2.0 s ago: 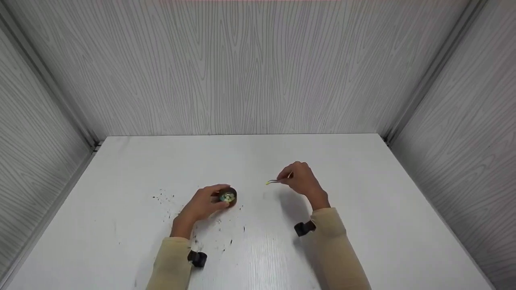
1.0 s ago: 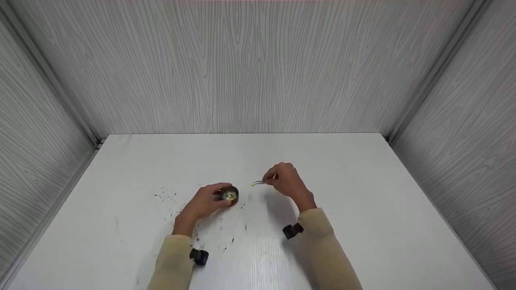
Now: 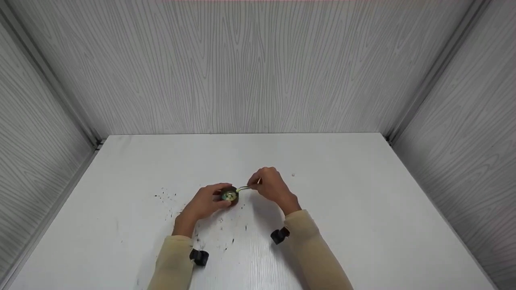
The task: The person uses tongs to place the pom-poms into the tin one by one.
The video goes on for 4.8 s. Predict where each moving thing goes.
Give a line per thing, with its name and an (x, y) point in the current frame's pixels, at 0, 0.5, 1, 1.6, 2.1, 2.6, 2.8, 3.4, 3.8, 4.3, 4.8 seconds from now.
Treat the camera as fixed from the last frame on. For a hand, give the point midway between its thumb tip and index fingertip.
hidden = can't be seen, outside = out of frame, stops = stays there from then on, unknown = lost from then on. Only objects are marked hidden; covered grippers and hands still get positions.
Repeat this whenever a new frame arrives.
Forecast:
metal tweezers (tongs): (252, 185) (246, 188) (245, 188) (255, 183) (277, 177) (292, 173) (297, 171) (302, 170) (304, 171) (301, 171) (296, 171)
right hand: (246, 182) (241, 183) (241, 183) (250, 179) (271, 174) (287, 169) (291, 167) (298, 165) (301, 166) (298, 166) (292, 167)

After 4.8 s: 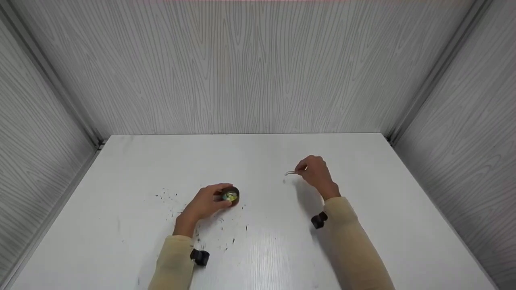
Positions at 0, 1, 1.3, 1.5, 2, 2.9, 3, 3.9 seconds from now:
metal tweezers (tongs): (297, 172) (278, 178) (272, 180) (266, 181) (258, 182) (245, 188) (245, 187) (250, 185)
pink pom-pom: (285, 175) (265, 183) (259, 184) (253, 185) (245, 187) (232, 193) stops
right hand: (293, 167) (273, 174) (267, 176) (262, 176) (254, 178) (241, 182) (241, 182) (245, 182)

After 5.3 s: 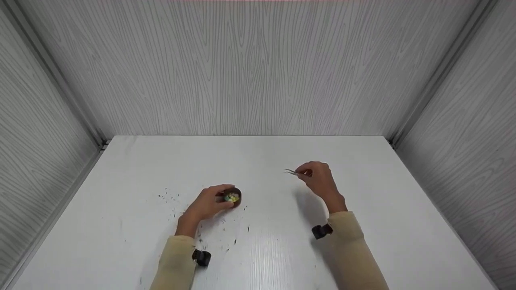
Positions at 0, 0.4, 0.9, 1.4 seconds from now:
metal tweezers (tongs): (298, 173) (308, 173) (325, 176) (329, 182)
right hand: (293, 170) (304, 171) (321, 173) (325, 180)

